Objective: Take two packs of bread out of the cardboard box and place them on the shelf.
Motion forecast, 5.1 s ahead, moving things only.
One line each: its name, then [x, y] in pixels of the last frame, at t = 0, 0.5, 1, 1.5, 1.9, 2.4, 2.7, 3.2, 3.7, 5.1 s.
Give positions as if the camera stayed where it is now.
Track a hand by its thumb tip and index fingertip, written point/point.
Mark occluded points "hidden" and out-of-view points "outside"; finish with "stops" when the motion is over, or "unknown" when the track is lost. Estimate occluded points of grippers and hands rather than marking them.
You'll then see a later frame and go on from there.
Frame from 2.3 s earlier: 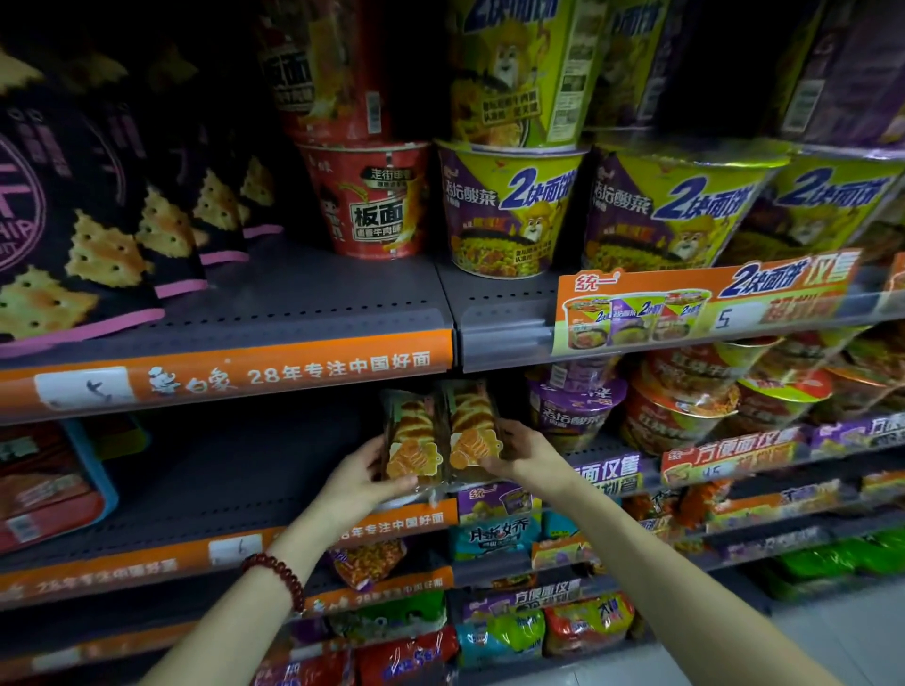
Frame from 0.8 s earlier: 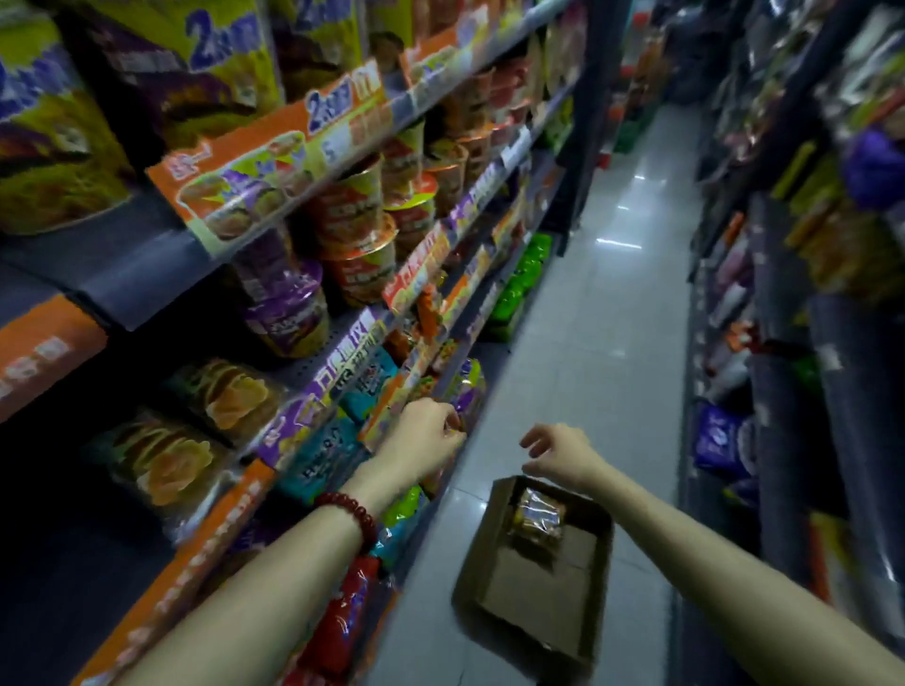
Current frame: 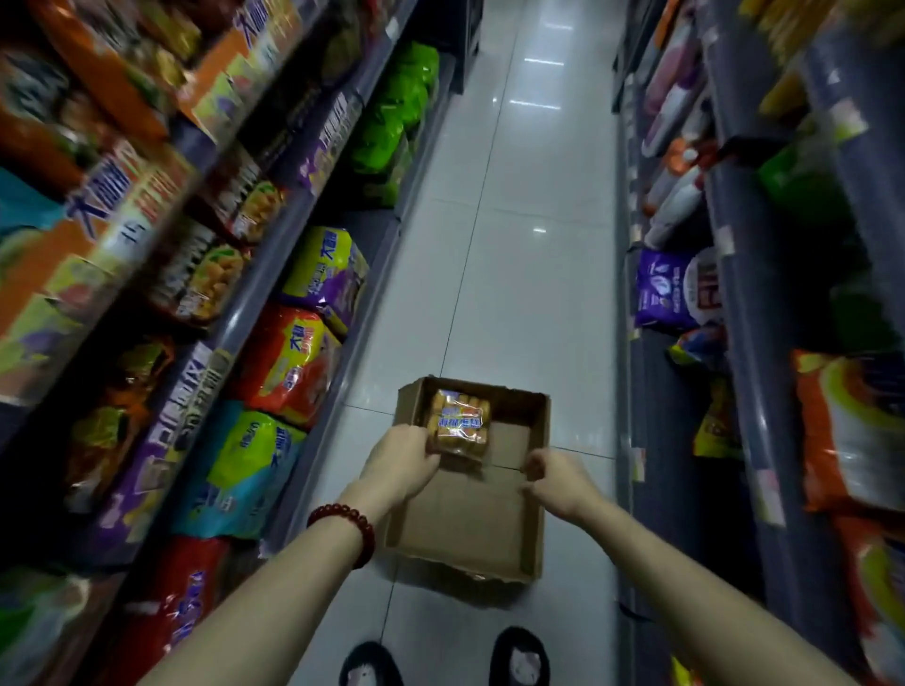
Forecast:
clear pack of sponge cakes: [460, 423] [460, 423] [454, 425] [469, 427] [493, 440] [499, 441] [502, 442] [506, 447] [515, 436] hidden
clear pack of sponge cakes: hidden hidden hidden [435, 429] [451, 430] [457, 430] [460, 432] [457, 439] [427, 432] hidden
left hand: [438, 449]/[433, 451] [440, 455]/[438, 449] [439, 455]/[440, 449] [437, 448]/[437, 443] [446, 427]/[428, 416] [458, 429]/[443, 425] [462, 434]/[446, 421] [472, 439]/[454, 425] [433, 437]/[427, 429] unknown
right hand: [520, 484]/[522, 465] [486, 463]/[493, 455] [461, 423]/[471, 422] [477, 419]/[484, 414] [504, 431]/[509, 425] [510, 432]/[517, 426] [511, 431]/[521, 425] [510, 436]/[527, 427] [532, 425]/[538, 413] unknown

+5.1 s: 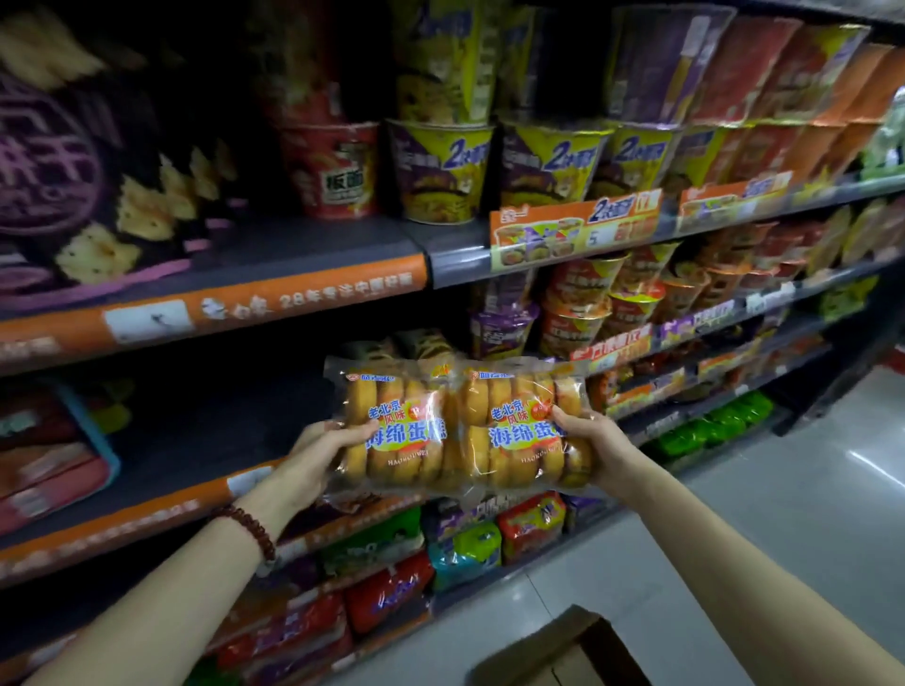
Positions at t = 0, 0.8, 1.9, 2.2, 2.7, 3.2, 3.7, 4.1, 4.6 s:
clear pack of sponge cakes: [525, 429] [336, 393] [320, 388] [303, 386] [230, 403] [225, 404] [228, 396] [279, 380] [289, 380]
clear pack of sponge cakes: [394, 427] [205, 427] [222, 416] [211, 419] hidden hidden hidden hidden hidden
left hand: [383, 429]/[382, 428] [182, 424]/[187, 425] [224, 441]/[184, 403] [212, 475]/[184, 404] [208, 486]/[185, 416] [203, 478]/[186, 411] [210, 461]/[187, 399] [266, 440]/[245, 378] [242, 426]/[219, 389]
right hand: [546, 416]/[534, 415] [352, 375]/[354, 382] [336, 368]/[343, 372] [313, 360]/[326, 362] [226, 371]/[262, 369] [240, 426]/[269, 354] [245, 417]/[281, 360] [298, 398]/[326, 371] [311, 388]/[332, 343]

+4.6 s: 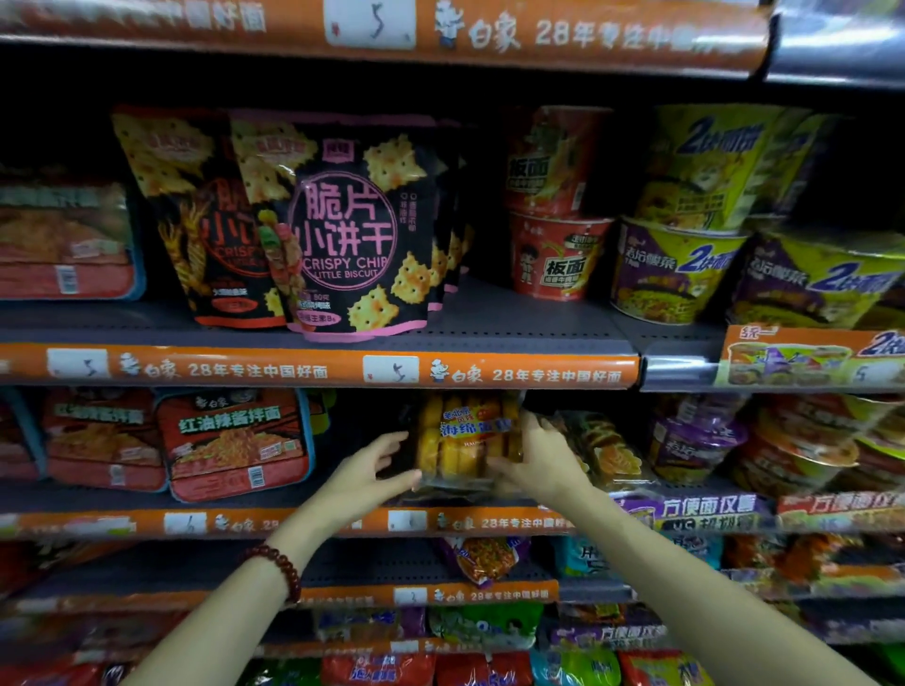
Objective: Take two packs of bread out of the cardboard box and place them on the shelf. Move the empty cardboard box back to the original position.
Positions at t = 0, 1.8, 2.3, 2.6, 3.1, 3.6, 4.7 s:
black and orange biscuit bag: [209, 219] hidden hidden hidden [199, 234] [150, 223] hidden
black and pink biscuit bag: [342, 229] [390, 242] [410, 246] stops
right hand: [486, 454]/[512, 414] [381, 282]/[395, 252] [395, 285]/[411, 256] [400, 285]/[417, 258] [396, 279]/[439, 264] [454, 335]/[477, 322] outside

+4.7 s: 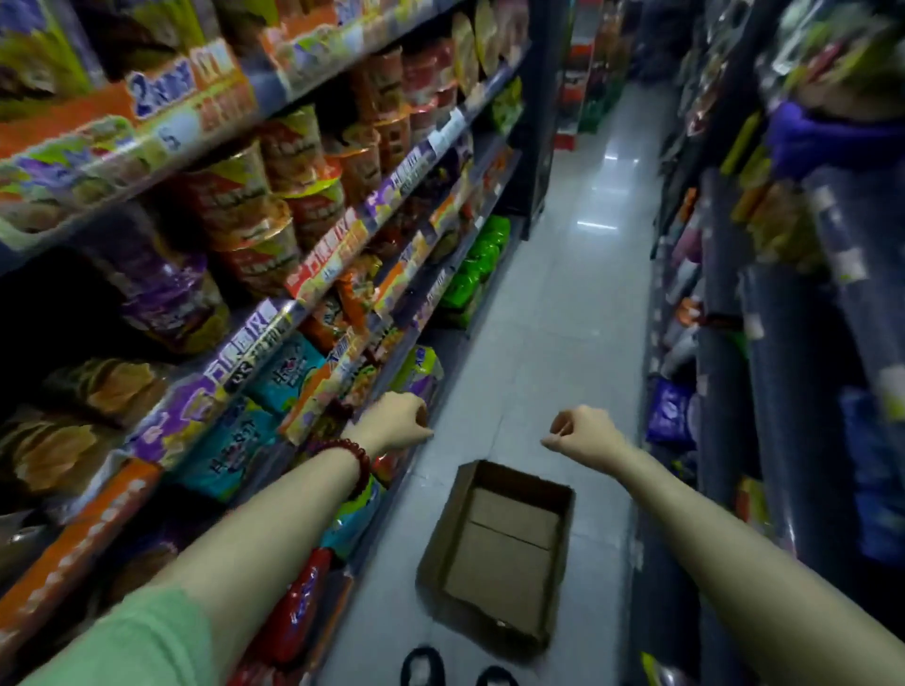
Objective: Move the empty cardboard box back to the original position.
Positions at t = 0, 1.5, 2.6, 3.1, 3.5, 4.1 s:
open brown cardboard box: [499, 554] [507, 547] [486, 434] [439, 419] [412, 473] outside
left hand: [432, 431]/[419, 432] [465, 513]/[462, 513] [407, 389]/[402, 399] [335, 406]/[333, 416] [287, 519]/[300, 531] outside
right hand: [542, 439]/[553, 439] [551, 544]/[565, 539] [575, 421]/[590, 403] [517, 368]/[521, 352] [472, 386]/[464, 371] [267, 648]/[250, 618]

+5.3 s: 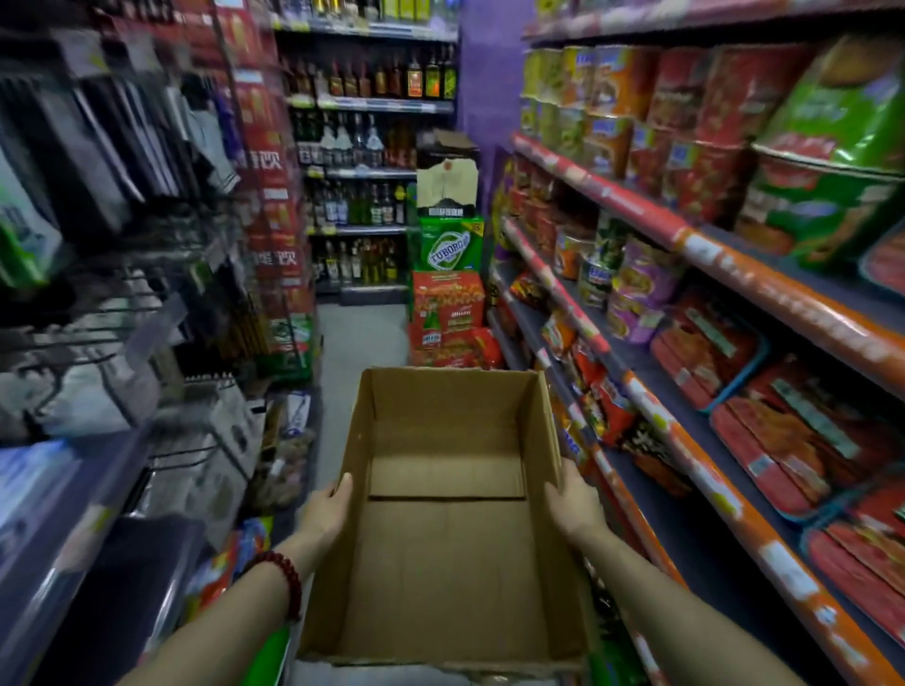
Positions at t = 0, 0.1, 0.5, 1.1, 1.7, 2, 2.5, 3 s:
open brown cardboard box: [447, 519] [442, 486] [436, 395] [429, 295] [430, 259] [439, 252] [446, 265] [446, 266]
left hand: [348, 475]/[340, 487] [347, 443]/[342, 457] [362, 360]/[356, 378] [372, 271]/[364, 288] [388, 240]/[381, 254] [401, 239]/[393, 250] [410, 255]/[404, 265] [411, 253]/[404, 262]
right hand: [546, 482]/[558, 460] [537, 449]/[549, 431] [509, 367]/[520, 361] [478, 274]/[483, 274] [472, 245]/[480, 247] [475, 239]/[480, 241] [478, 253]/[482, 256] [479, 252]/[483, 255]

